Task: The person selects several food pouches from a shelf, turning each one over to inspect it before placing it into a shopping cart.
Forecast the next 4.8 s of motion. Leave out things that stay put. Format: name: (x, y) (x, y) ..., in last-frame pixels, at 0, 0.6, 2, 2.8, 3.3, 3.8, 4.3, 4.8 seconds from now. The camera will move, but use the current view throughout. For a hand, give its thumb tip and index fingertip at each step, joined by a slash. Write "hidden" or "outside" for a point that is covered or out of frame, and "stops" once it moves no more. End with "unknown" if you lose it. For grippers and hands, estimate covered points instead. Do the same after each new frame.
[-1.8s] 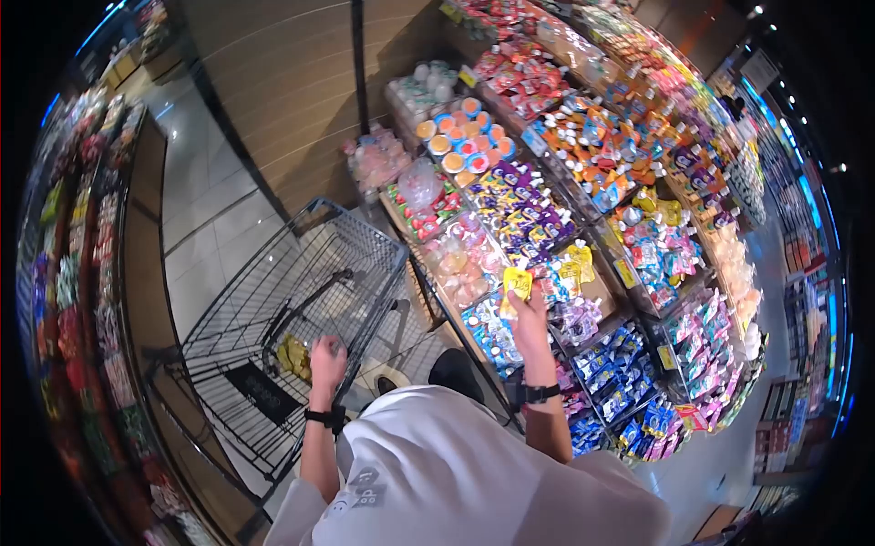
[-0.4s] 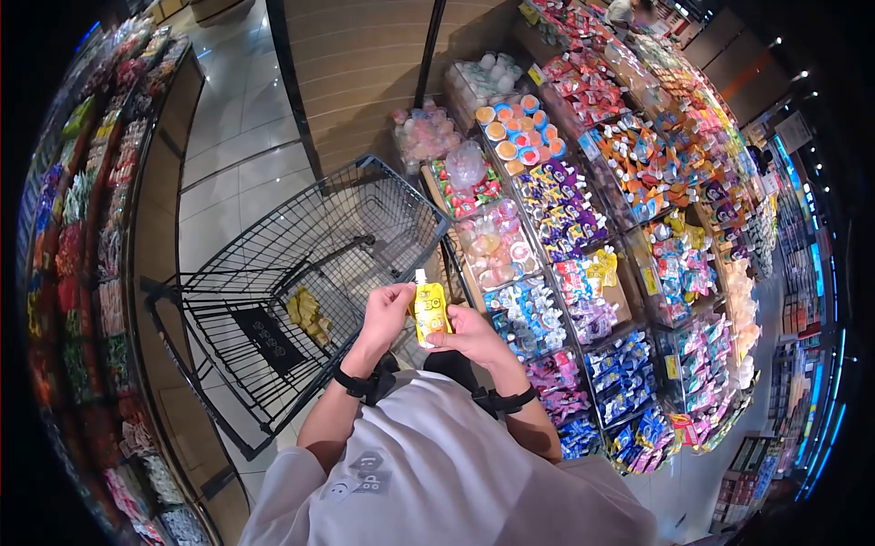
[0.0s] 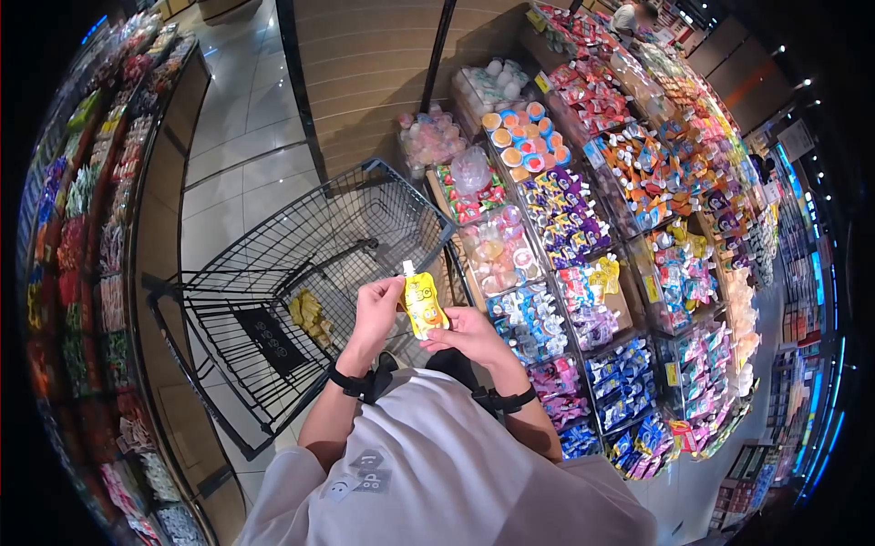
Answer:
yellow spouted jelly pouch: (424, 304) (413, 311) (371, 307) (301, 341) hidden hidden hidden hidden
left hand: (399, 277)/(414, 287) (412, 293)/(415, 291) (364, 306)/(377, 307) (301, 338)/(300, 328) (303, 312)/(305, 314) (359, 317)/(353, 325) (373, 316)/(356, 314) (379, 300)/(362, 294)
right hand: (431, 332)/(423, 325) (418, 341)/(414, 329) (386, 330)/(386, 328) (471, 342)/(468, 337) (484, 340)/(481, 335) (588, 308)/(587, 306) (603, 292)/(606, 295) (610, 292)/(608, 292)

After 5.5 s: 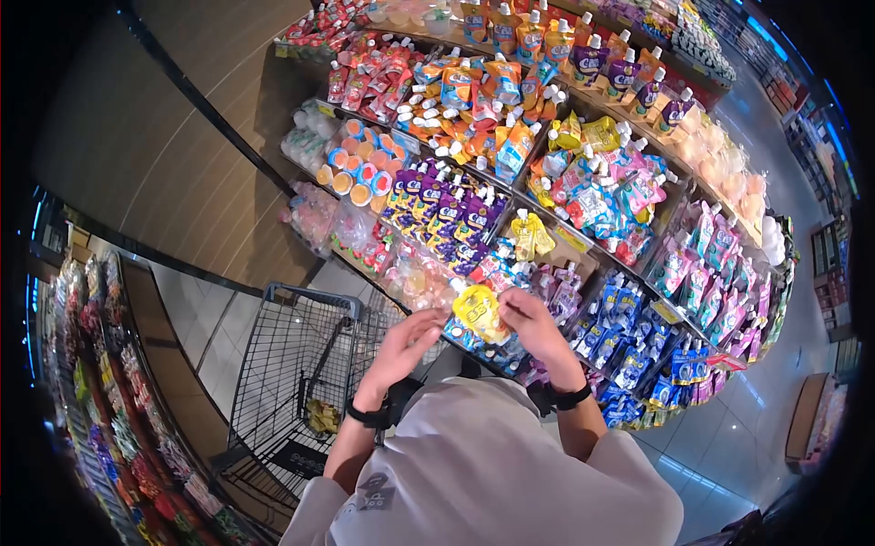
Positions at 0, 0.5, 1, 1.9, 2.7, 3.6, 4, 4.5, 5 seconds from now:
yellow spouted jelly pouch: (480, 311) (450, 323) (438, 330) (435, 335) (435, 332) (433, 333) (433, 327) (432, 324) (418, 333)
left hand: (433, 326)/(438, 318) (448, 307)/(457, 300) (433, 312)/(435, 306) (426, 313)/(430, 311) (416, 315)/(424, 321) (405, 318)/(408, 336) (403, 315)/(412, 330) (417, 325)/(427, 332) (423, 341)/(428, 333)
right hand: (500, 309)/(501, 311) (465, 329)/(462, 322) (446, 346)/(451, 341) (442, 348)/(451, 343) (444, 344)/(448, 340) (444, 344)/(439, 336) (443, 339)/(439, 333) (442, 335)/(439, 333) (431, 347)/(431, 339)

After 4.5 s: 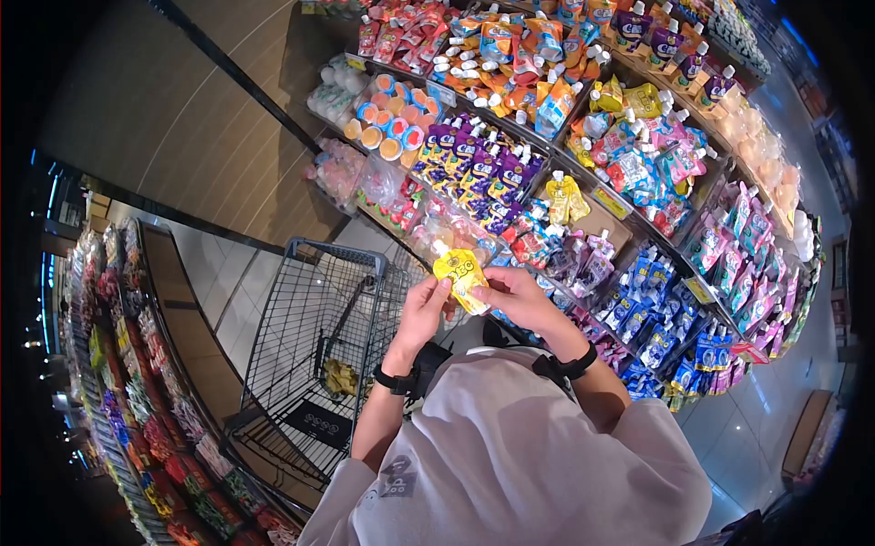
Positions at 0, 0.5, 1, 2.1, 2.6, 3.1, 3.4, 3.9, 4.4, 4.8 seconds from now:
yellow spouted jelly pouch: (463, 280) (448, 288) (357, 302) hidden hidden hidden hidden hidden hidden hidden
left hand: (448, 281)/(457, 289) (454, 297)/(459, 290) (340, 296)/(353, 286) (309, 390)/(314, 393) (364, 372)/(355, 374) (360, 369)/(356, 375) (357, 366)/(356, 379) (362, 368)/(356, 372) stops
right hand: (474, 292)/(471, 290) (462, 304)/(462, 296) (464, 318)/(461, 303) (446, 327)/(445, 315) (510, 282)/(507, 273) (559, 229)/(569, 221) (555, 223)/(560, 218) (548, 209)/(557, 210) (543, 212)/(552, 206) (551, 214)/(561, 203)

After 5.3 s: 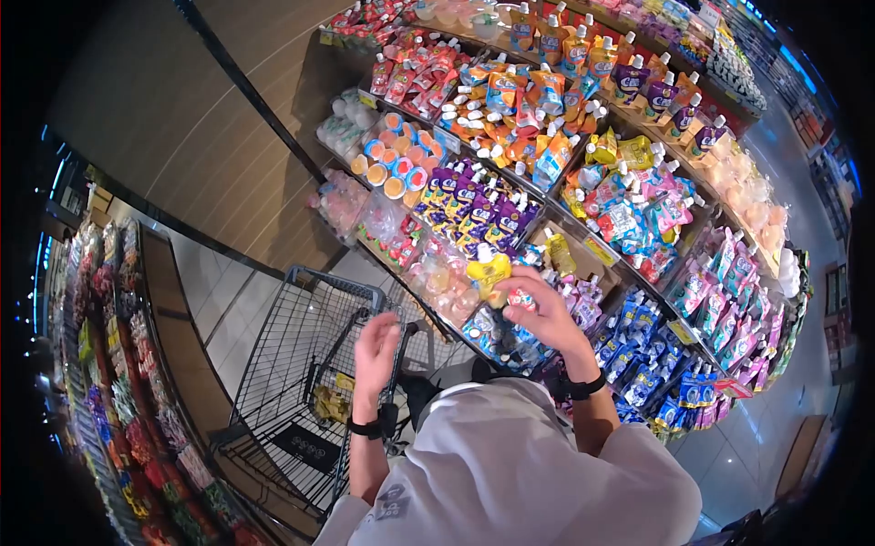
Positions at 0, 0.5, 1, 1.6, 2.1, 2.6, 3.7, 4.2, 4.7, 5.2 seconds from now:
yellow spouted jelly pouch: (491, 277) (437, 323) (431, 335) (431, 342) (436, 331) (432, 332) (295, 361) (320, 423) hidden hidden
left hand: (396, 334)/(395, 320) (433, 308)/(446, 302) (425, 316)/(436, 310) (418, 317)/(421, 317) (409, 318)/(421, 323) (401, 317)/(412, 333) (293, 364)/(306, 360) (321, 424)/(320, 423) (332, 427)/(334, 430) (333, 419)/(334, 425)
right hand: (504, 314)/(501, 289) (458, 342)/(462, 317) (443, 366)/(449, 359) (446, 366)/(454, 359) (449, 355)/(455, 351) (445, 355)/(449, 350) (452, 355)/(444, 342) (448, 361)/(435, 347) (451, 359)/(442, 349) (559, 282)/(568, 275)

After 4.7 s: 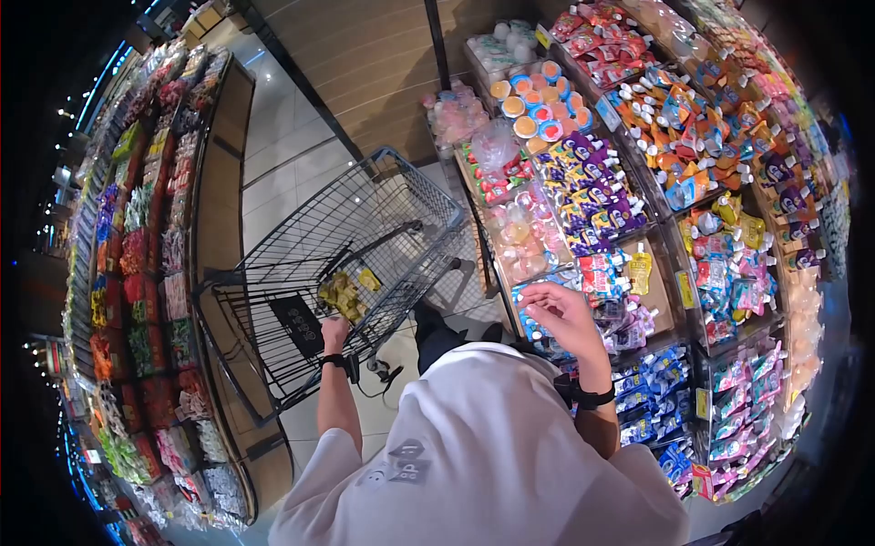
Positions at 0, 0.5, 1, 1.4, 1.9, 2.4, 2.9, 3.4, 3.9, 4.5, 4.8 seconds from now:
yellow spouted jelly pouch: (638, 272) (638, 272) (640, 269) (639, 267) (648, 267) (562, 259) (525, 271) (527, 275) (523, 276) (518, 286) (516, 286)
left hand: (341, 317)/(340, 321) (349, 310)/(346, 316) (349, 314)/(346, 316) (349, 315)/(345, 316) (354, 307)/(351, 305) (502, 257)/(513, 248) (517, 246)/(530, 256) (513, 249)/(520, 267) (508, 245)/(519, 263) (523, 262)/(524, 262) (524, 262)/(525, 264)
right hand: (530, 309)/(525, 294) (636, 296)/(643, 295) (635, 295)/(638, 283) (630, 289)/(631, 276) (638, 287)/(638, 275) (564, 289)/(586, 284) (525, 300)/(548, 296) (526, 302)/(550, 304) (522, 303)/(546, 307) (514, 311)/(542, 314) (515, 312)/(541, 315)

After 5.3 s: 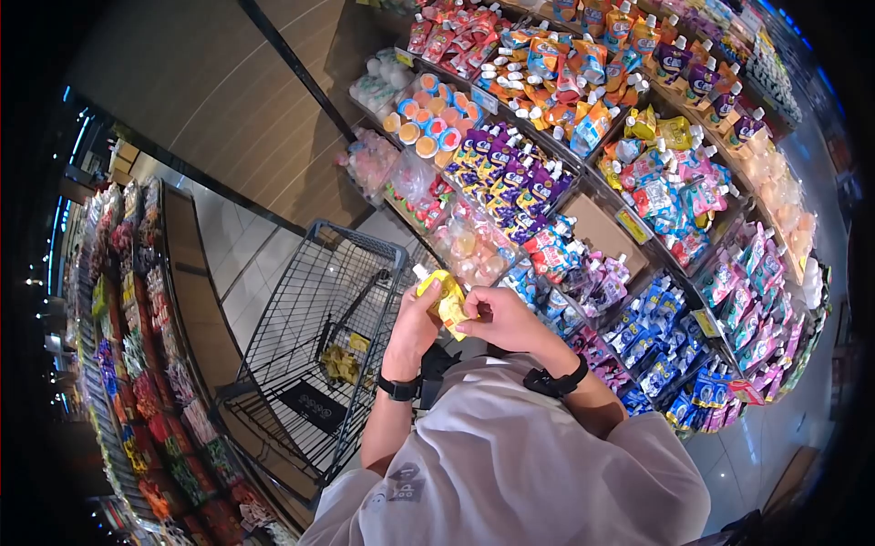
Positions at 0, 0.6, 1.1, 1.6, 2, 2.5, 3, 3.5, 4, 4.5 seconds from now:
yellow spouted jelly pouch: (446, 300) (341, 290) (338, 371) (315, 376) hidden hidden hidden hidden hidden hidden
left hand: (439, 281)/(451, 279) (350, 295)/(353, 285) (328, 370)/(334, 367) (301, 384)/(316, 383) (332, 382)/(337, 389) (351, 378)/(356, 389) stops
right hand: (460, 327)/(482, 319) (466, 320)/(472, 316) (496, 294)/(498, 291) (516, 295)/(519, 293) (518, 295)/(521, 293) (580, 279)/(588, 275) (563, 285)/(563, 288) (597, 291)/(602, 293) (603, 297)/(627, 277) (600, 302)/(622, 275)

